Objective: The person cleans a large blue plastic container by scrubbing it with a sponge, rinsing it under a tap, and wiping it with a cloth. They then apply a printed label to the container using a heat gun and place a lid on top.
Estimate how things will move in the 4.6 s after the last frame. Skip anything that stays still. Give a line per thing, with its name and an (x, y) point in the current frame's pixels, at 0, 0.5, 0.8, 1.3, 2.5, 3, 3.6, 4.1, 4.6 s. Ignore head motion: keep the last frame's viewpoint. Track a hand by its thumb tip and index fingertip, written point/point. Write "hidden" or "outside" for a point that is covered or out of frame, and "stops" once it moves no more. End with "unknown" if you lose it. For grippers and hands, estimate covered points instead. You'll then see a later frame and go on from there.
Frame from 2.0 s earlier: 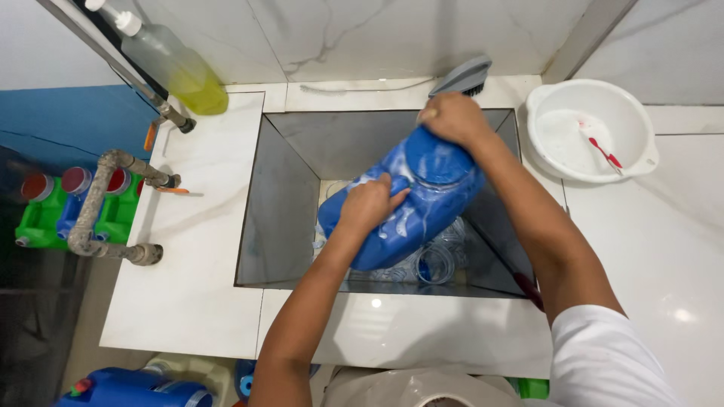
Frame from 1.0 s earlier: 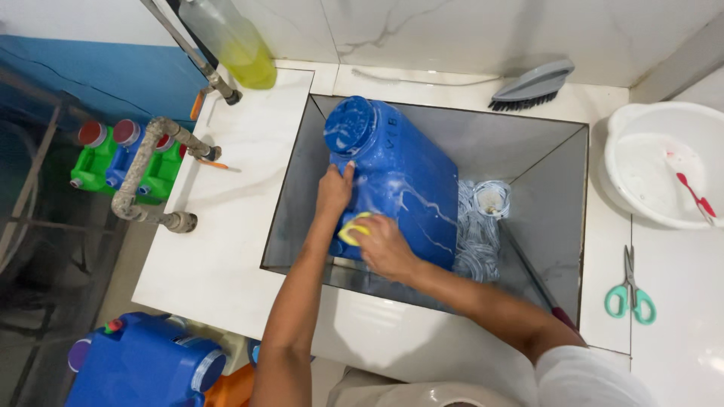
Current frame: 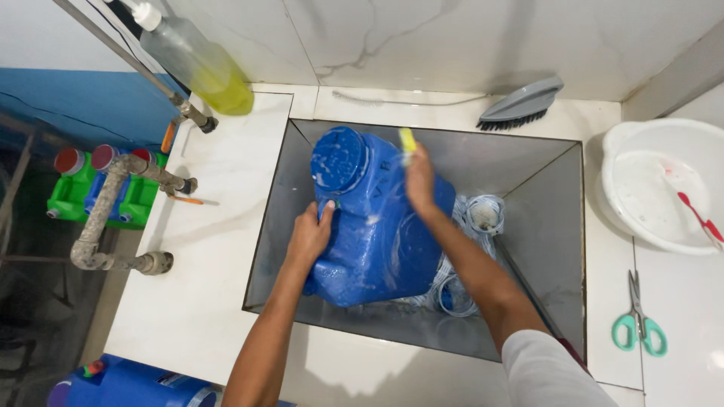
large blue plastic container: (379, 220) (394, 226) (396, 215) (393, 221) (389, 230) (386, 225) (405, 220) (437, 247) (440, 258)
yellow sponge: (407, 141) (419, 135) (454, 165) (440, 143) (480, 204) (455, 231) (423, 210) (457, 189) (476, 166)
left hand: (330, 205)/(321, 215) (355, 211)/(345, 217) (382, 180)/(376, 182) (383, 202)/(368, 171) (358, 200)/(350, 191) (352, 183)/(338, 185) (397, 156)/(361, 124) (450, 214)/(432, 190) (448, 247)/(423, 231)
right hand: (413, 155)/(419, 143) (441, 143)/(431, 143) (468, 170)/(460, 171) (431, 154)/(438, 140) (463, 199)/(479, 186) (446, 211)/(455, 202) (429, 231)/(419, 207) (477, 222)/(466, 201) (465, 178)/(469, 184)

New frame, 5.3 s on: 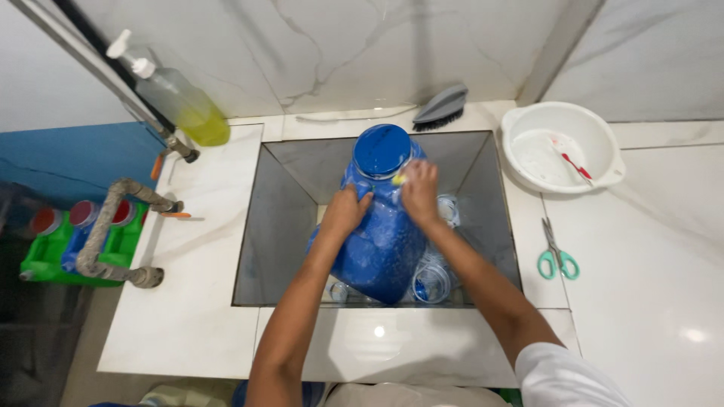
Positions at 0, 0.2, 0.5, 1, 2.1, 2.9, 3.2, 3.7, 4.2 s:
large blue plastic container: (376, 224) (379, 224) (387, 221) (383, 222) (351, 230) (345, 218) (358, 209) (343, 207) (327, 230)
yellow sponge: (399, 179) (526, 122) (537, 153) stops
round blue screw lid: (382, 150) (382, 150) (382, 150) (359, 184) (100, 179) stops
left hand: (371, 190)/(353, 193) (365, 201)/(347, 198) (387, 194)/(370, 193) (168, 153)/(163, 157) (332, 207)/(322, 192) (326, 174)/(313, 163) (343, 178)/(343, 152) (332, 171)/(327, 156) (292, 205)/(281, 210)
right hand: (407, 182)/(402, 172) (524, 131)/(536, 108) (426, 135)/(429, 109) (392, 167)/(409, 149) (309, 133)/(308, 137) (305, 134)/(302, 140) (301, 128)/(298, 134) (309, 138)/(304, 147) (312, 140)/(314, 149)

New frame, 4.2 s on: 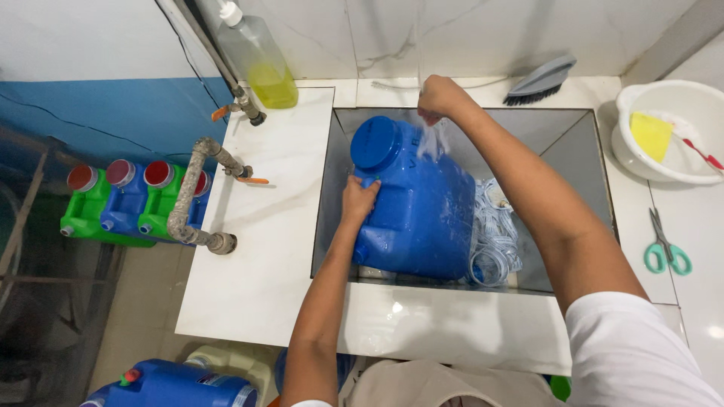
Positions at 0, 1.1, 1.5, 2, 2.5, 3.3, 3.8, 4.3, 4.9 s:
large blue plastic container: (412, 203) (484, 199) (493, 200) (472, 201) (425, 218) (412, 242) stops
round blue screw lid: (374, 142) (555, 177) (568, 184) (596, 156) (408, 131) (436, 98) (412, 89) (425, 97) (442, 107)
translucent inner cap: hidden hidden hidden (548, 196) (548, 196) (438, 251) (434, 244) (403, 128) hidden
left hand: (382, 176)/(365, 180) (501, 196)/(498, 181) (510, 197)/(508, 187) (480, 201)/(475, 189) (404, 231)/(410, 211) (424, 225)/(427, 217) (409, 214)/(408, 209) (389, 76)/(418, 95) (424, 69)/(421, 93)
right hand: (416, 105)/(417, 115) (523, 166)/(548, 137) (539, 203)/(546, 161) (591, 163)/(585, 105) (410, 123)/(411, 122) (429, 138)/(411, 123) (415, 131)/(399, 124) (416, 136)/(404, 116) (424, 134)/(435, 128)

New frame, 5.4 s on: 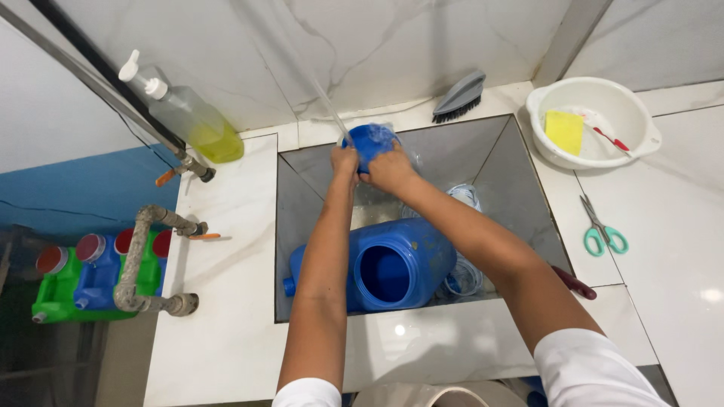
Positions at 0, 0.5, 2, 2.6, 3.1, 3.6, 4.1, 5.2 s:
large blue plastic container: (376, 266) (376, 266) (389, 217) (382, 218) (388, 216) (425, 228) (453, 263) (434, 250)
yellow sponge: (563, 131) (563, 131) (563, 131) (563, 131) (560, 127) (498, 187) hidden hidden
round blue screw lid: (371, 148) (407, 166) (256, 255) stops
translucent inner cap: hidden (361, 170) (258, 256) stops
left hand: (353, 131)/(356, 136) (352, 146)/(349, 139) (362, 206)/(348, 201) (364, 210)/(355, 215) (378, 205)/(367, 209) (442, 239)/(427, 225) (453, 359)/(454, 352) (446, 307)/(445, 306)
right hand: (359, 180)/(376, 169) (381, 149)/(385, 150) (341, 134)/(342, 142) (474, 87)/(479, 75) (538, 139)/(559, 117) (518, 188)/(509, 177) (460, 267)/(460, 253) (493, 284)/(490, 266)

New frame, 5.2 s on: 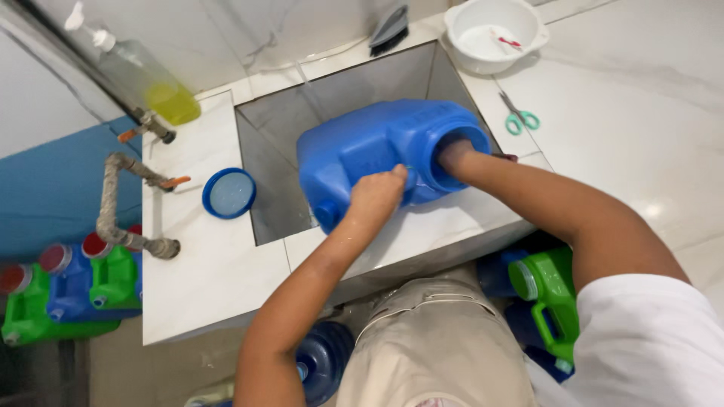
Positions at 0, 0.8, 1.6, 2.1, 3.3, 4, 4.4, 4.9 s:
large blue plastic container: (387, 161) (401, 163) (384, 148) (384, 150) (375, 155) (362, 161) (352, 145) (338, 145)
yellow sponge: hidden hidden hidden hidden (416, 180) (417, 174) outside (475, 24)
left hand: (396, 181)/(395, 181) (394, 239)/(392, 237) (379, 214)/(378, 213) (382, 219)/(378, 220) (380, 201)/(372, 188) (360, 173)/(351, 164) (333, 143)/(324, 133) (319, 131)/(306, 142)
right hand: (438, 176)/(435, 165) (395, 131)/(393, 126) (357, 156)/(341, 153) (363, 159)/(346, 156) (406, 164)/(393, 165) (420, 197)/(425, 177) (457, 13)/(475, 14) (289, 73)/(288, 80)

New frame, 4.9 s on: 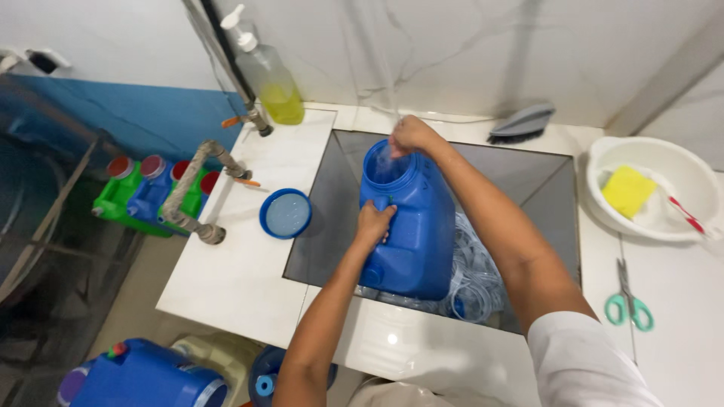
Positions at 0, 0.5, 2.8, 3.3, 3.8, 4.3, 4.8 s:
large blue plastic container: (407, 224) (409, 218) (291, 137) (438, 155) (484, 148) (420, 220) (404, 223)
left hand: (395, 203)/(378, 204) (394, 186)/(382, 185) (123, 228)/(157, 211) (388, 71)/(385, 58) (423, 79)/(426, 71) (406, 206)/(393, 185) (388, 206)/(375, 195)
right hand: (393, 140)/(389, 144) (387, 147)/(385, 147) (368, 29)/(379, 7) (467, 169)/(453, 160) (503, 163)/(496, 150) (417, 189)/(428, 150) outside

